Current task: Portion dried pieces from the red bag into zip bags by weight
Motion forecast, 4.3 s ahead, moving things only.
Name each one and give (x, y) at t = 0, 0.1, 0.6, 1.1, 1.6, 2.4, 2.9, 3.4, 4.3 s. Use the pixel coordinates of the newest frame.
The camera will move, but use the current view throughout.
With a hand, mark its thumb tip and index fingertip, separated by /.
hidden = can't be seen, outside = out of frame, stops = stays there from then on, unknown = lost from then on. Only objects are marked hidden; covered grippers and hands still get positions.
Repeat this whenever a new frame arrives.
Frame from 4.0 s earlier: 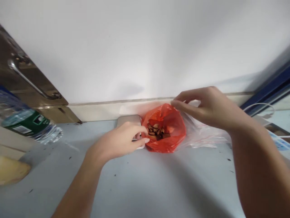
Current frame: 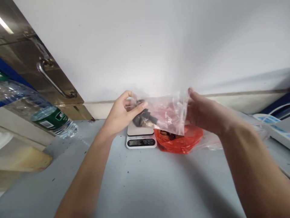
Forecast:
clear zip bag: (159, 114) (154, 113) (149, 119) (152, 122) (150, 121) (148, 118) (154, 117) (171, 108) (171, 97)
left hand: (151, 104)/(137, 104) (147, 105)/(137, 98) (139, 108)/(135, 96) (157, 126)/(153, 126) (154, 126)/(149, 136) (141, 115)/(141, 120) (148, 106)/(150, 111) (151, 101)/(150, 98) (157, 89)/(151, 91)
right hand: (179, 91)/(169, 112) (176, 101)/(173, 114) (160, 122)/(173, 124) (157, 121)/(170, 123) (151, 122)/(165, 126) (159, 116)/(172, 118) (159, 127)/(154, 114) (190, 118)/(186, 123) unknown

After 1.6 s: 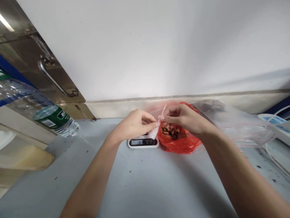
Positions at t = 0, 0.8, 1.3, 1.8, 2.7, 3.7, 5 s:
clear zip bag: (154, 121) (152, 118) (159, 117) (179, 107) (178, 96) (108, 129) (108, 135)
left hand: (157, 126)/(152, 136) (144, 114)/(145, 120) (152, 105)/(153, 110) (154, 100)/(153, 98) (162, 88)/(155, 90) (110, 119)/(107, 121) (174, 132)/(179, 131)
right hand: (155, 122)/(168, 125) (163, 116)/(176, 117) (162, 127)/(156, 113) (195, 118)/(190, 122) unknown

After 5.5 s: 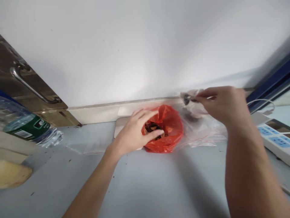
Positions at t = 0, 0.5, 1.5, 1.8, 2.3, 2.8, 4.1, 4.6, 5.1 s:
clear zip bag: (173, 116) (141, 119) (128, 131) (128, 131) (128, 131) (129, 130) (142, 108) (154, 116) (146, 109)
left hand: (161, 131)/(159, 113) (131, 103)/(121, 107) (136, 129)/(134, 132) (131, 130)/(134, 138) (135, 126)/(132, 138) (132, 130)/(132, 138) (125, 104)/(124, 100) (148, 103)/(145, 101) (129, 101)/(128, 100)

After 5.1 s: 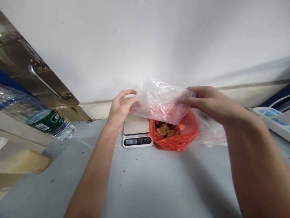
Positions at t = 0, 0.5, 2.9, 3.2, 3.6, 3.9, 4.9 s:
clear zip bag: (161, 103) (129, 111) (107, 135) stops
clear zip bag: hidden hidden hidden hidden hidden (203, 109) (208, 82)
left hand: (141, 95)/(139, 94) (114, 95)/(116, 106) (172, 134)/(170, 130) (171, 135)/(168, 131) (168, 133)/(166, 132) (168, 133)/(165, 130) (165, 122)/(163, 121)
right hand: (172, 100)/(183, 106) (141, 108)/(154, 112) (186, 119)/(186, 127) (198, 121)/(190, 122) (190, 123)/(185, 125) (189, 121)/(183, 122) (209, 77)/(218, 53)

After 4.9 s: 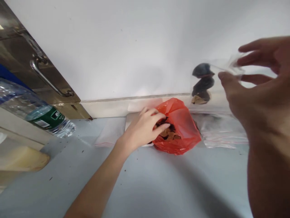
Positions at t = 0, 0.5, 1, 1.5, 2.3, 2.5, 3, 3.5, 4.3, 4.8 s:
clear zip bag: (213, 84) (154, 128) (135, 125) (139, 126) (143, 129) (142, 128) (138, 126) (134, 125) (136, 128) (139, 128)
left hand: (168, 122)/(166, 121) (151, 102)/(148, 110) (128, 104)/(127, 101) (147, 124)/(148, 132) (145, 130)/(142, 130) (149, 131)/(142, 130) (142, 126)/(143, 134) (142, 120)/(143, 128) (140, 124)/(141, 129) (143, 121)/(143, 124)
right hand: (214, 78)/(224, 56) (148, 117)/(159, 107) (145, 123)/(163, 125) (139, 124)/(152, 126) (156, 127)/(159, 123) (151, 124)/(154, 119) (149, 121)/(152, 111) (145, 116)/(145, 123) (147, 121)/(150, 114) (147, 120)/(146, 122)

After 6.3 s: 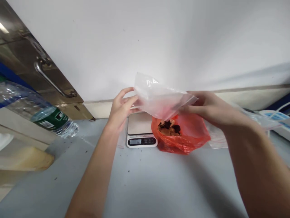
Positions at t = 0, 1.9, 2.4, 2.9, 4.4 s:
clear zip bag: (161, 99) (114, 135) (117, 137) stops
clear zip bag: hidden hidden (225, 119) (233, 100) (143, 126)
left hand: (140, 93)/(138, 90) (124, 125)/(124, 117) (169, 118)/(173, 118) (175, 126)/(173, 114) (148, 123)/(146, 129)
right hand: (173, 110)/(176, 110) (137, 140)/(131, 144) unknown

